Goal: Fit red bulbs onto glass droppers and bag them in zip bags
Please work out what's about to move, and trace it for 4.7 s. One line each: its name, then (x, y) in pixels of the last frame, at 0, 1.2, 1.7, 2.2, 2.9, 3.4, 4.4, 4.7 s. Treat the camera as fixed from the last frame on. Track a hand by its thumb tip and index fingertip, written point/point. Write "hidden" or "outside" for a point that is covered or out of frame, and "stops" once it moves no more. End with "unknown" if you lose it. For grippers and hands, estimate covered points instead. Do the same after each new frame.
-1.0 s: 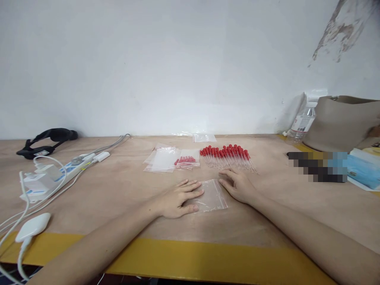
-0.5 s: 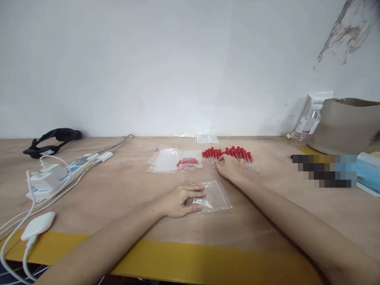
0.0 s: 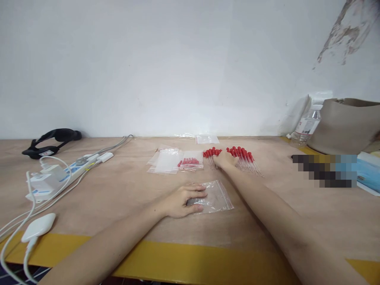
glass dropper with red bulb: hidden (232, 178) (221, 186) (220, 190) (210, 198) (210, 195) stops
glass dropper with red bulb: hidden hidden hidden hidden hidden hidden (217, 157) (218, 149)
right hand: (214, 155)/(219, 158) (231, 173)/(238, 167) (225, 185)/(228, 182) (224, 193)/(225, 189) (222, 194)/(221, 196) (227, 179)/(225, 179) (213, 156)/(215, 162) (219, 152)/(218, 158)

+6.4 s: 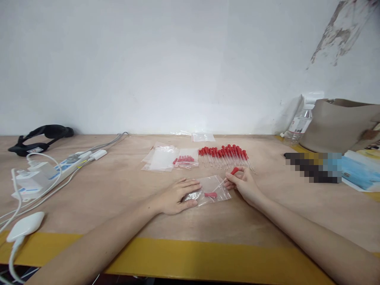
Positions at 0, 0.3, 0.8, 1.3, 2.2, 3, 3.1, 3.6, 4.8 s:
glass dropper with red bulb: (229, 177) (229, 175) (217, 184) (211, 190) (206, 195) stops
left hand: (197, 205)/(204, 187) (197, 205)/(197, 187) (197, 204)/(189, 196) (197, 205)/(199, 184) (197, 205)/(199, 187) (197, 204)/(195, 193) (197, 204)/(192, 195) (197, 205)/(196, 192) (196, 205)/(201, 187)
right hand: (226, 172)/(237, 170) (228, 172)/(238, 170) (225, 178)/(228, 178) (222, 189)/(220, 189) (222, 180)/(221, 192) (216, 160)/(217, 161) (209, 157)/(211, 157) (204, 155)/(206, 153) (233, 168)/(237, 160)

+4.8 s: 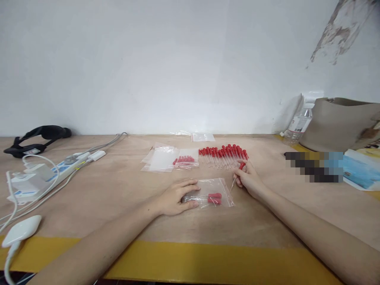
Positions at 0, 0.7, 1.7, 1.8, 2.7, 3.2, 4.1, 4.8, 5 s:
glass dropper with red bulb: (237, 174) (215, 184) (207, 191) stops
glass dropper with red bulb: hidden hidden hidden hidden hidden hidden (236, 170) (221, 179) (219, 180)
right hand: (233, 168)/(237, 160) (220, 180)/(221, 178) (218, 190)/(216, 186) (217, 192)/(216, 187) (219, 157)/(217, 158) (210, 156)/(211, 153) (231, 167)/(241, 164) (228, 172)/(230, 173) (223, 177)/(227, 173)

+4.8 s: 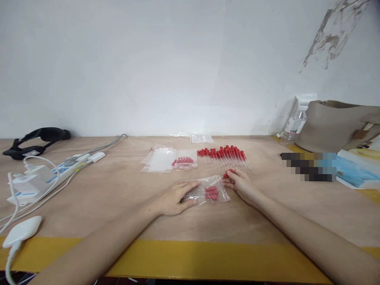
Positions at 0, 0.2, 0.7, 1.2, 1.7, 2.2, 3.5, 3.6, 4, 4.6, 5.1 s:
glass dropper with red bulb: (220, 180) (217, 180) (207, 187) (204, 187) (204, 187) (205, 186) (205, 187) (204, 187) (204, 187) hidden hidden
glass dropper with red bulb: hidden hidden hidden hidden hidden (210, 153) (223, 172) (219, 175) (213, 178) (204, 184) (202, 182)
right hand: (226, 172)/(228, 173) (221, 177)/(225, 174) (217, 184)/(214, 186) (220, 169)/(219, 168) (207, 157)/(210, 156) (209, 155)/(210, 158) (222, 170)/(227, 169) (218, 174)/(223, 172) (217, 176)/(215, 172) (212, 178)/(212, 177) (208, 182)/(211, 178)

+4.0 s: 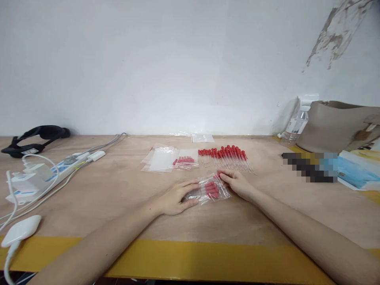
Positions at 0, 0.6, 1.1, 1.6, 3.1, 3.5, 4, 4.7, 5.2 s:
clear zip bag: (209, 189) (208, 189) (207, 188) (206, 189) (208, 187) (207, 175) (197, 184) (181, 157) (181, 159)
glass dropper with red bulb: (214, 178) (205, 184) (204, 182) (203, 184) hidden hidden hidden hidden hidden
left hand: (197, 202)/(203, 186) (197, 203)/(203, 186) (197, 202)/(203, 186) (197, 203)/(202, 186) (197, 203)/(202, 181) (191, 187)/(192, 169) (193, 180)/(195, 174) (178, 154)/(177, 148) (163, 161)/(160, 157)
right hand: (218, 176)/(216, 171) (213, 178)/(213, 177) (209, 182)/(212, 178) (210, 182)/(206, 185) (213, 177)/(212, 179) (221, 170)/(219, 169) (208, 195)/(203, 194) (210, 197)/(207, 197) (211, 197)/(208, 197)

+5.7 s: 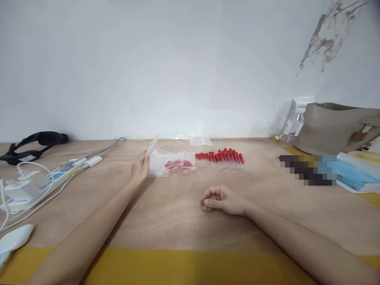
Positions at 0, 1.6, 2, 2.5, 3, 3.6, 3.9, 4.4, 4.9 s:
clear zip bag: (151, 149) (208, 202) (208, 199) (208, 198) (207, 197) (207, 196) (207, 195) (207, 196) (203, 195)
glass dropper with red bulb: hidden (207, 157) (228, 174) (226, 179) (235, 174) (220, 183) (214, 188) (232, 175) (213, 190)
left hand: (149, 155)/(150, 152) (195, 208)/(201, 201) (193, 202)/(201, 196) (195, 205)/(200, 194) (194, 204)/(200, 193) (194, 204)/(199, 188) stops
right hand: (206, 203)/(204, 203) (205, 158)/(206, 160) (224, 176)/(232, 159) (223, 176)/(232, 170) (234, 168)/(242, 165) (221, 179)/(227, 177) (222, 178)/(226, 177) (235, 166)/(241, 166) (222, 184)/(225, 182)

